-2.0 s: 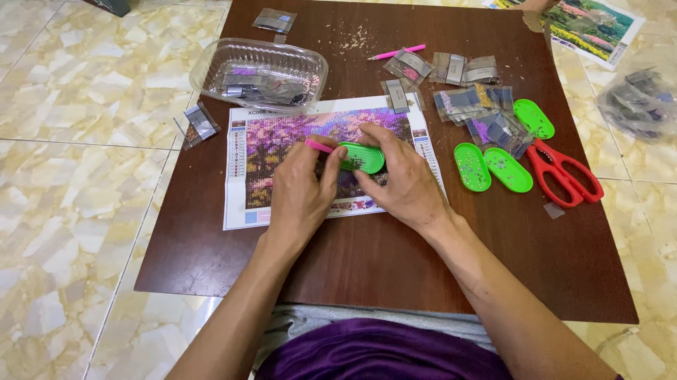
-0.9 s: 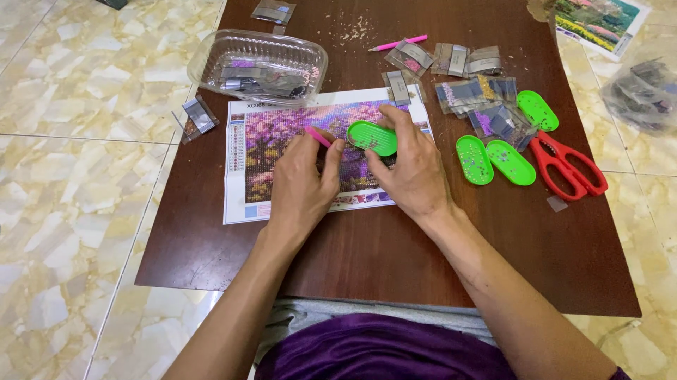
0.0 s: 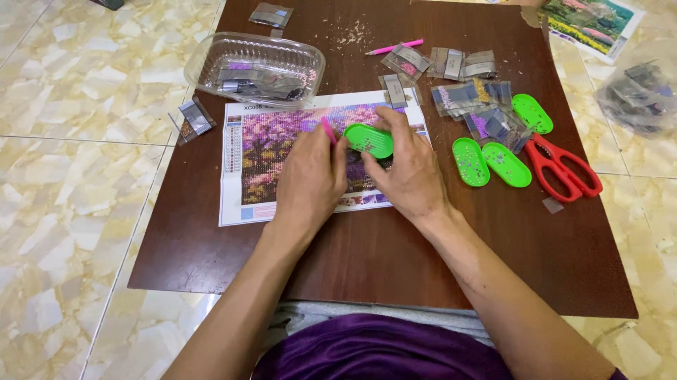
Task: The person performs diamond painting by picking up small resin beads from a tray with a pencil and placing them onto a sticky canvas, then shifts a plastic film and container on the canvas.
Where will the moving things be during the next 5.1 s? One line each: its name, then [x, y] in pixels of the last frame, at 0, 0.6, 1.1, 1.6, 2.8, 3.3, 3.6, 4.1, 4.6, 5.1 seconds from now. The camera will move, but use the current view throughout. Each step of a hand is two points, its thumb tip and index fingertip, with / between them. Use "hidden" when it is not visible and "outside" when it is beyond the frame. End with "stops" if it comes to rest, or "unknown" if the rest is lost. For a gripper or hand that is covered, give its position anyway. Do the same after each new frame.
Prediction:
pink applicator pen: [329, 132] [317, 133] [324, 140] [325, 140] [315, 132] [328, 134] [300, 132] [267, 128] [280, 116] [311, 131]
green bead tray: [369, 140] [366, 143] [361, 152] [361, 152] [368, 140] [370, 138] [376, 132] [369, 143] [363, 144] [369, 140]
diamond painting canvas: [328, 157] [328, 157] [328, 157] [328, 157] [328, 157] [328, 157] [327, 156] [310, 156] stops
left hand: [341, 141]/[337, 146] [333, 137]/[335, 143] [341, 138]/[339, 139] [343, 139]/[341, 141] [331, 137]/[330, 147] [340, 138]/[337, 149] [312, 130]/[319, 137] [276, 123]/[284, 131] [294, 111]/[304, 118] [322, 122]/[325, 127]
right hand: [366, 154]/[377, 107] [364, 157]/[373, 110] [358, 167]/[358, 116] [357, 167]/[357, 118] [365, 156]/[378, 107] [367, 153]/[381, 104] [372, 146]/[392, 96] [367, 161]/[380, 107] [361, 161]/[370, 110] [367, 155]/[379, 107]

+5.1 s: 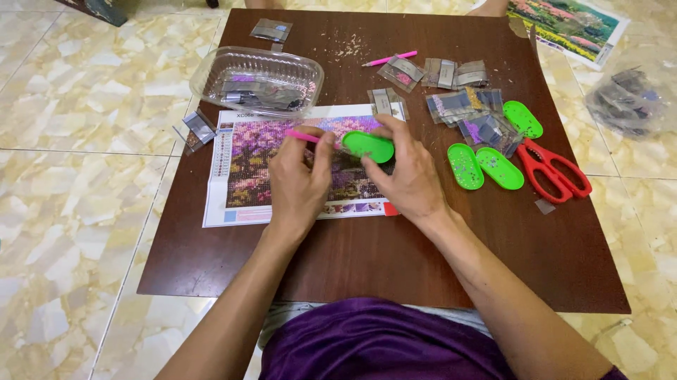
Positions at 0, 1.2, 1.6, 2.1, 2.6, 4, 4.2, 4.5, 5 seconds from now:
pink applicator pen: [313, 139] [299, 136] [291, 134] [245, 90] [270, 58] [272, 65] stops
left hand: [323, 131]/[326, 136] [312, 130]/[315, 136] [305, 129]/[309, 134] [260, 81]/[264, 86] [291, 61]/[287, 71] [287, 74]/[285, 79] [288, 73]/[285, 77] [294, 75]/[290, 81] [289, 73]/[285, 77]
right hand: [366, 161]/[377, 116] [364, 165]/[372, 125] stops

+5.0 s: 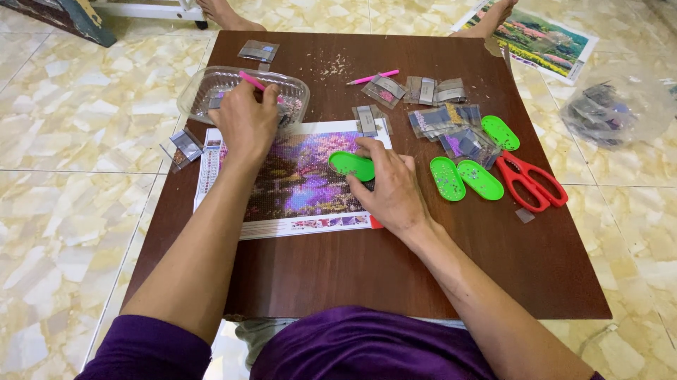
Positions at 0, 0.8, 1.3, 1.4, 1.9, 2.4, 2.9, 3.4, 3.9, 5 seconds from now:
pink applicator pen: [257, 83] [254, 82] [251, 76] [260, 73] [286, 100] [291, 101] [277, 72] [273, 83] [276, 89] [331, 162]
green bead tray: [352, 166] [352, 165] [352, 166] [353, 165] [353, 166] [359, 159] [363, 156] stops
left hand: [273, 91]/[270, 96] [270, 88]/[268, 92] [270, 77]/[267, 88] [274, 73]/[269, 81] [280, 101]/[280, 104] [284, 107]/[280, 120] [273, 83]/[273, 89] [280, 96]/[265, 96] [290, 101]/[266, 105] [331, 167]/[328, 168]
right hand: [349, 181]/[355, 141] [349, 182]/[356, 142] [347, 178]/[356, 143] [347, 178]/[357, 143] [347, 179]/[357, 144] [353, 172]/[368, 135] [357, 170]/[373, 131] stops

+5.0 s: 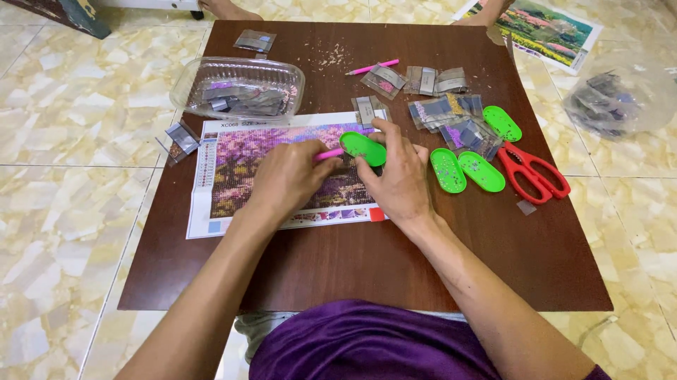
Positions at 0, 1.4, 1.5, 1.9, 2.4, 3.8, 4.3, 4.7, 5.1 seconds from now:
pink applicator pen: [329, 154] [334, 160] [332, 159] [308, 144] [308, 162] stops
left hand: [329, 160]/[326, 161] [338, 173]/[335, 167] [339, 169]/[337, 167] [307, 126]/[322, 145] [316, 150]/[322, 161] [320, 156]/[324, 165] [324, 157]/[329, 164] [316, 155]/[325, 165] [317, 157]/[325, 166]

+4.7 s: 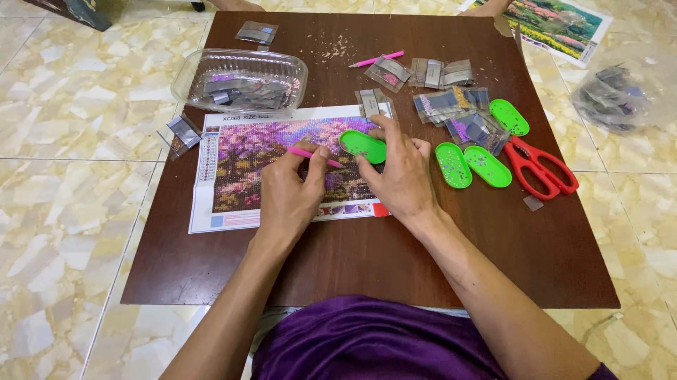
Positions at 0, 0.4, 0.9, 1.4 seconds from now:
left hand: [320, 149]/[329, 159] [321, 151]/[329, 160] [333, 155]/[338, 162] [325, 149]/[333, 157]

